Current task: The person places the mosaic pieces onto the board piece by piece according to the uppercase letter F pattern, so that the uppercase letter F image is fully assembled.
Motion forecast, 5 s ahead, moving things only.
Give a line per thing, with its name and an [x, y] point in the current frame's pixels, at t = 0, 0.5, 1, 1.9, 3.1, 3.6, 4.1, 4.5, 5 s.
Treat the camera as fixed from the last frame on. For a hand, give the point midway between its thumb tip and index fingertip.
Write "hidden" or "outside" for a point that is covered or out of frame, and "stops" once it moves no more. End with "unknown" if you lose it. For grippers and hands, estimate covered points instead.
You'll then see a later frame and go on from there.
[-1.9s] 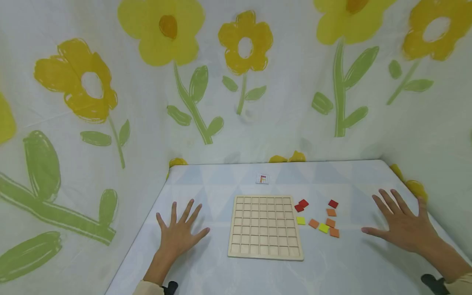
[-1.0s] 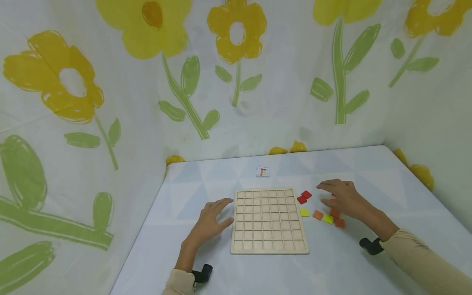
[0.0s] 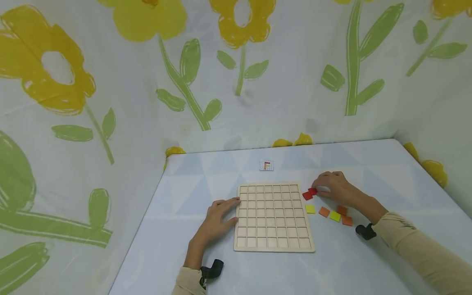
red square tile: [313, 191] [305, 188] [284, 188] [262, 193] stops
right hand: [315, 193] [307, 191] [286, 192] [262, 196] [259, 198] [266, 196] [293, 194] [307, 193] [309, 195]

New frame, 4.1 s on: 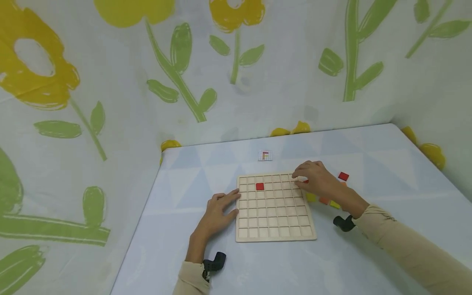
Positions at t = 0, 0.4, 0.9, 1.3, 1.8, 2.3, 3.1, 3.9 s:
red square tile: [307, 184] [307, 184] [307, 184] [307, 184] [306, 181] [294, 181] [274, 182] [269, 184]
right hand: [293, 183] [307, 181] [309, 183] [308, 187] [308, 185] [294, 184] [274, 185] [269, 187]

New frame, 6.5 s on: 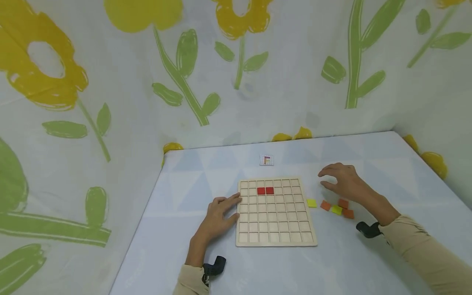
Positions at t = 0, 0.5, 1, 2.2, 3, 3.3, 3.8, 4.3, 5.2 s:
red square tile: [345, 182] [345, 182] [345, 182] [325, 178] [297, 184] [289, 184] [283, 186] [280, 188] [278, 189]
right hand: [320, 182] [341, 181] [346, 184] [326, 182] [298, 187] [290, 187] [283, 189] [280, 190] [278, 192]

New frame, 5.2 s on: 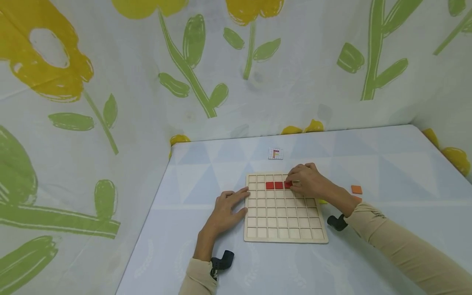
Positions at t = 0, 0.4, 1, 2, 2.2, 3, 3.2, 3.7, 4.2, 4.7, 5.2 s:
orange square tile: [356, 189] [356, 189] [356, 189] [356, 189] [356, 189] [357, 189] [356, 189] [351, 187] [341, 184] [331, 184] [323, 185]
right hand: [288, 187] [287, 187] [295, 184] [336, 190] [344, 191] [358, 192] [356, 192] [351, 191] [342, 189] [333, 189] [323, 189]

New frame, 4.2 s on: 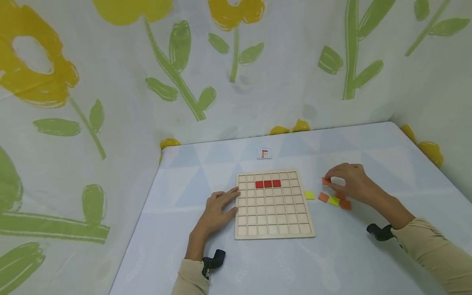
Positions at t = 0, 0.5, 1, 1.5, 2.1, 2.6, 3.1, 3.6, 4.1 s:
orange square tile: [326, 180] [317, 181] [309, 182] [301, 183] [294, 185] [287, 187] [279, 187] [273, 189] [267, 192]
right hand: [327, 185] [318, 185] [309, 186] [302, 188] [294, 189] [286, 191] [278, 191] [271, 193] [265, 195]

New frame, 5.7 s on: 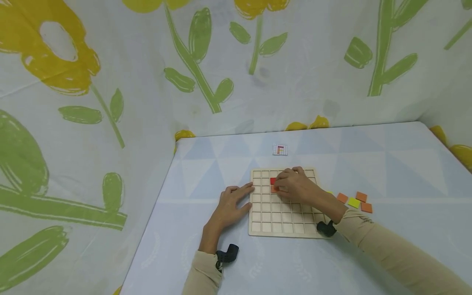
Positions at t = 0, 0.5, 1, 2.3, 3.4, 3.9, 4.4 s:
orange square tile: [342, 197] hidden hidden [343, 198] [326, 194] [314, 192] [304, 191]
right hand: [276, 192] [290, 190] [310, 191] [341, 201] [324, 197] [312, 196] [303, 195]

